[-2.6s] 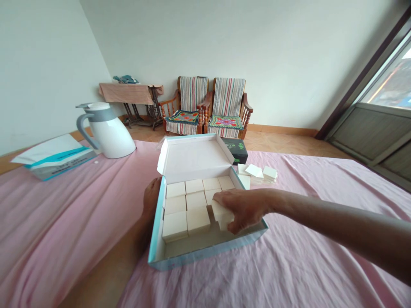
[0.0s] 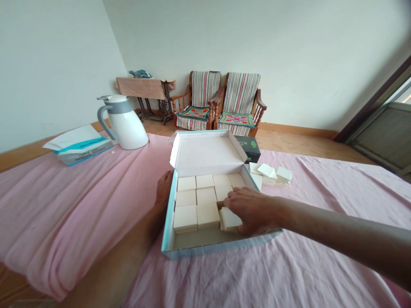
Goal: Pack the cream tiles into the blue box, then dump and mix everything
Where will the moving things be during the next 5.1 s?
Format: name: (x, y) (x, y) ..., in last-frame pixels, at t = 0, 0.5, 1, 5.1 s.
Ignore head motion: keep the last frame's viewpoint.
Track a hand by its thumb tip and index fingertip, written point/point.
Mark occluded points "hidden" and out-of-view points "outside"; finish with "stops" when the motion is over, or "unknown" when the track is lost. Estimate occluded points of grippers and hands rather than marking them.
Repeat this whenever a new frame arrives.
stack of cream tiles: (284, 175) (284, 175) (284, 175) (289, 193)
right hand: (244, 229)/(231, 214) (258, 212)/(258, 222) (250, 225)/(248, 227) (287, 199)/(280, 176)

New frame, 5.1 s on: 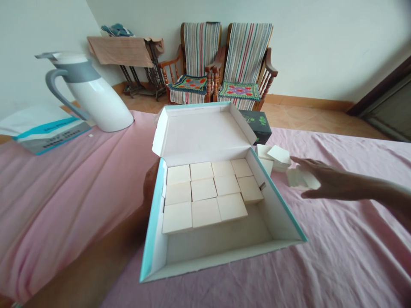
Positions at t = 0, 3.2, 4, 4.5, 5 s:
stack of cream tiles: (301, 178) (305, 191) (307, 187) (258, 237) (259, 238)
right hand: (301, 188)/(293, 161) (300, 201)/(298, 176) (306, 202)/(297, 188) (265, 266)/(269, 245) (264, 271)/(268, 244)

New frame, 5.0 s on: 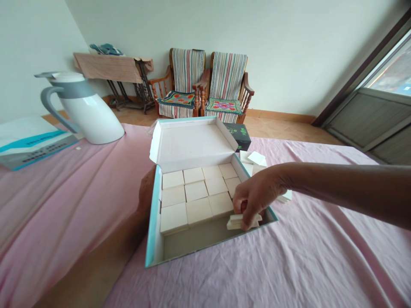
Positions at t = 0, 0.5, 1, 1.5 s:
stack of cream tiles: (241, 222) (239, 223) (237, 221) (232, 215)
right hand: (245, 242)/(250, 227) (245, 242)/(250, 229) (252, 235)/(239, 221) (235, 230)/(239, 218)

